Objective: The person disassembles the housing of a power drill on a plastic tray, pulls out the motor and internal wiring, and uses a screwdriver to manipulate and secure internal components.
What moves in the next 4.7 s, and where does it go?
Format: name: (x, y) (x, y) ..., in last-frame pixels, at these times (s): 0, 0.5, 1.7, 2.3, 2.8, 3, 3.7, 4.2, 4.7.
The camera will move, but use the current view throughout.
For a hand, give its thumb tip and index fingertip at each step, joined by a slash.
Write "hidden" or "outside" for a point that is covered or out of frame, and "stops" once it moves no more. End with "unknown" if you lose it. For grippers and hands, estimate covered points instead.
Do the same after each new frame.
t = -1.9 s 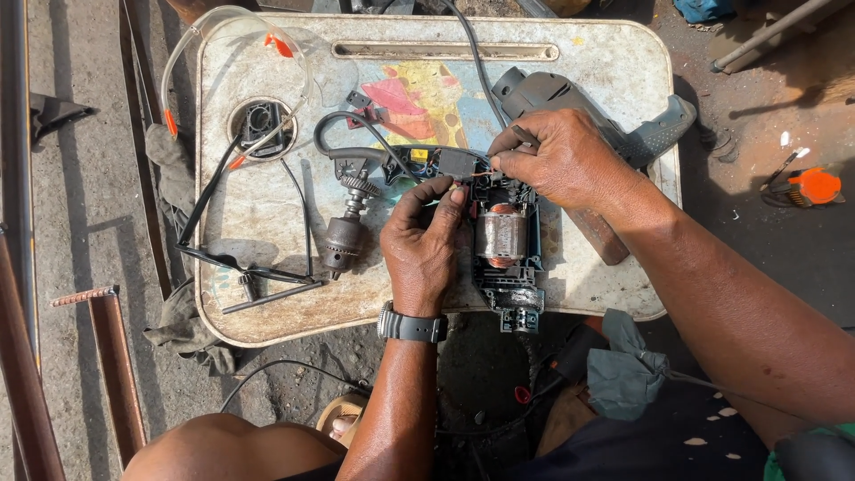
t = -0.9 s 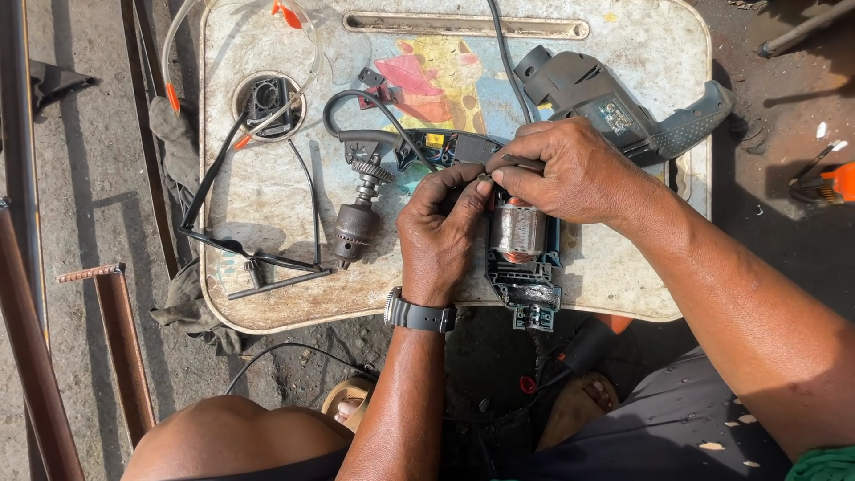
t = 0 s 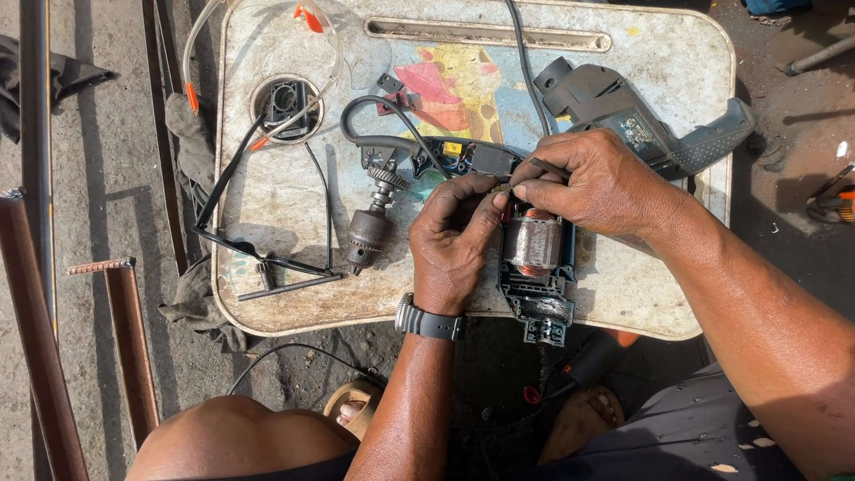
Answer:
screwdriver with cream handle: (550, 170) (554, 170) (541, 178) (540, 185) (543, 187) (541, 180) stops

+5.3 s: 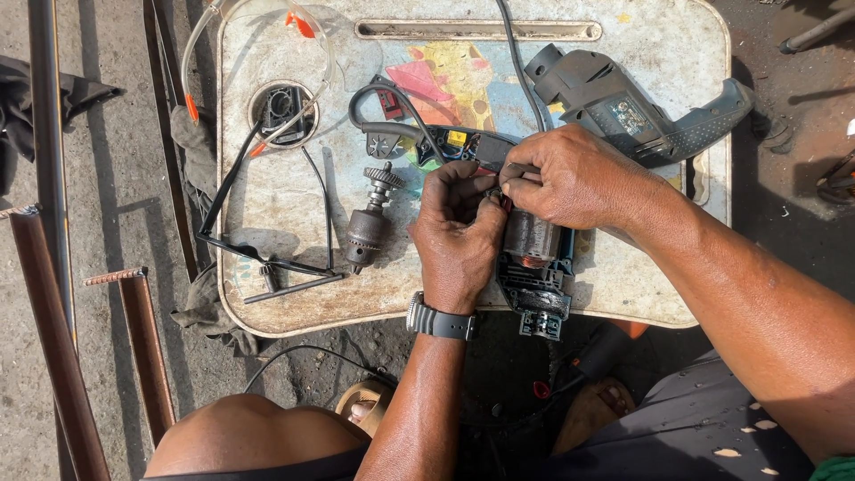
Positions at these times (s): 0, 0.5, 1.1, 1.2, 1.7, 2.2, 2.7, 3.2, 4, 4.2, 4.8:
screwdriver with cream handle: (529, 175) (536, 167) (530, 171) (527, 173) (517, 176) (525, 167) (525, 163) (525, 161) (530, 160) (531, 155) (535, 174)
small brush holder with red wire: (496, 192) (500, 189) (499, 186) (497, 186) (496, 186) (497, 184) (507, 180) (508, 178) hidden hidden hidden
left hand: (491, 195)/(477, 164) (489, 192)/(474, 171) (491, 189)/(473, 170) (490, 190)/(471, 171) (492, 194)/(461, 156) (500, 195)/(479, 157) (510, 194)/(506, 178) (513, 190)/(513, 182) (502, 191)/(514, 182) (504, 187)/(514, 177) (508, 187)/(508, 178)
right hand: (511, 183)/(503, 181) (520, 175)/(505, 179) (517, 176)/(504, 177) (516, 179)/(503, 179) (514, 177)/(500, 172) (514, 177)/(502, 162) (522, 173)/(515, 179) (523, 174)/(515, 179) (521, 177)/(514, 179) (521, 175)/(511, 176) (533, 176)/(521, 171)

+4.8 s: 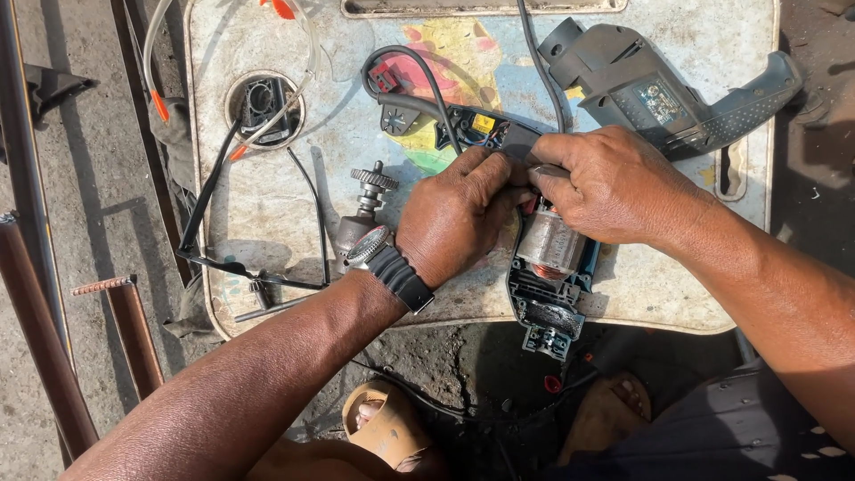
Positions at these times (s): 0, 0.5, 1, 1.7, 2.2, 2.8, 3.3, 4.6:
screwdriver with cream handle: (550, 171) (555, 168) (661, 185) (703, 156) (667, 160) hidden hidden hidden
left hand: (520, 188)/(521, 179) (518, 185)/(517, 176) (514, 186)/(509, 174) (504, 180)/(494, 176) (503, 183)/(498, 175) (511, 173)/(504, 180) (506, 173)/(505, 179) (527, 189)/(519, 164)
right hand: (548, 175)/(534, 168) (549, 172)/(550, 176) (596, 129)/(566, 122) (666, 63)/(658, 45) (638, 23)/(635, 5) (539, 159)/(522, 152) (528, 162)/(528, 157) (538, 170)/(535, 172)

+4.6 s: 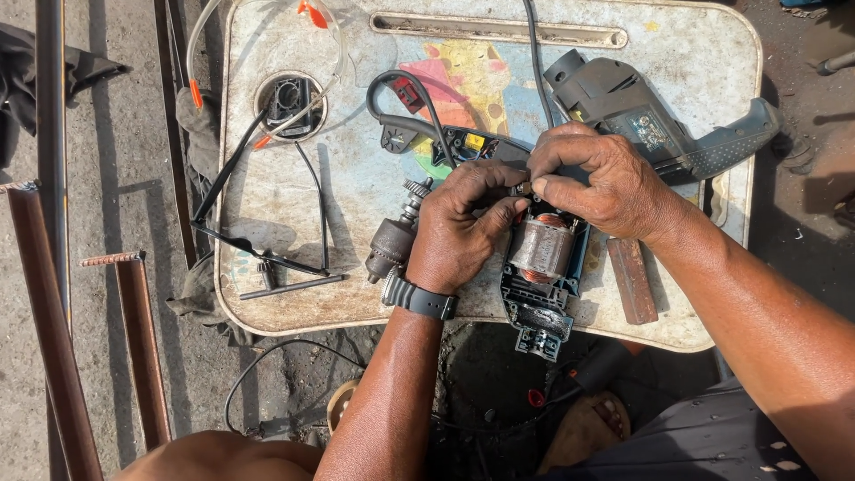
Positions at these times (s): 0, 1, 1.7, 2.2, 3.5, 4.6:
small brush holder with red wire: (524, 188) (523, 188) (521, 183) (520, 185) hidden (507, 186)
left hand: (526, 196)/(520, 173) (526, 194)/(519, 170) (523, 197)/(512, 164) (523, 195)/(516, 168) (525, 189)/(529, 181) (502, 191)/(476, 149)

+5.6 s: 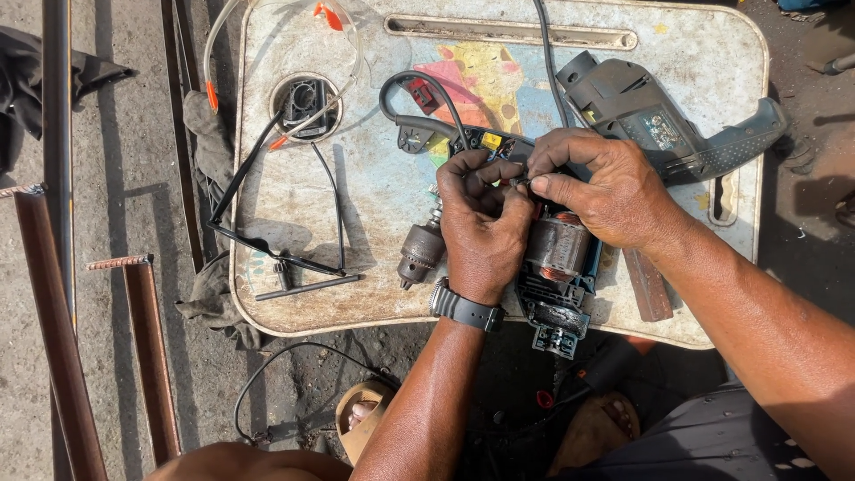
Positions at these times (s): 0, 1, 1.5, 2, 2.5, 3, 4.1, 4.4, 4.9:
left hand: (515, 188)/(486, 162) (511, 188)/(479, 162) (511, 189)/(483, 162) (509, 186)/(485, 161) (509, 187)/(490, 162) (512, 191)/(490, 162) (523, 190)/(509, 149) (527, 185)/(509, 136) (525, 186)/(510, 142)

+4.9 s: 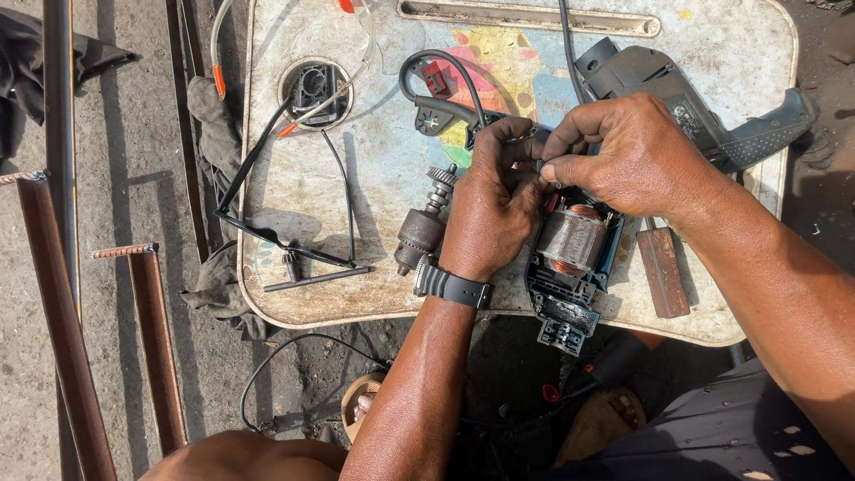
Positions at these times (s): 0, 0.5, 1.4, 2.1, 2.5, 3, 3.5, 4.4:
small brush holder with red wire: (540, 167) (536, 168) (548, 171) (566, 169) hidden hidden hidden (569, 169)
left hand: (542, 179)/(528, 133) (544, 176)/(524, 136) (554, 177)/(536, 150) (572, 184)/(571, 143) (568, 182)/(568, 158) (572, 179)/(566, 161) (570, 178)/(565, 158) (580, 176)/(569, 158)
right hand: (545, 172)/(552, 163) (545, 167)/(550, 159) (560, 178)/(559, 129) (574, 174)/(573, 131) (576, 175)/(580, 152) (576, 170)/(583, 159) (575, 167)/(585, 168) (580, 165)/(585, 158)

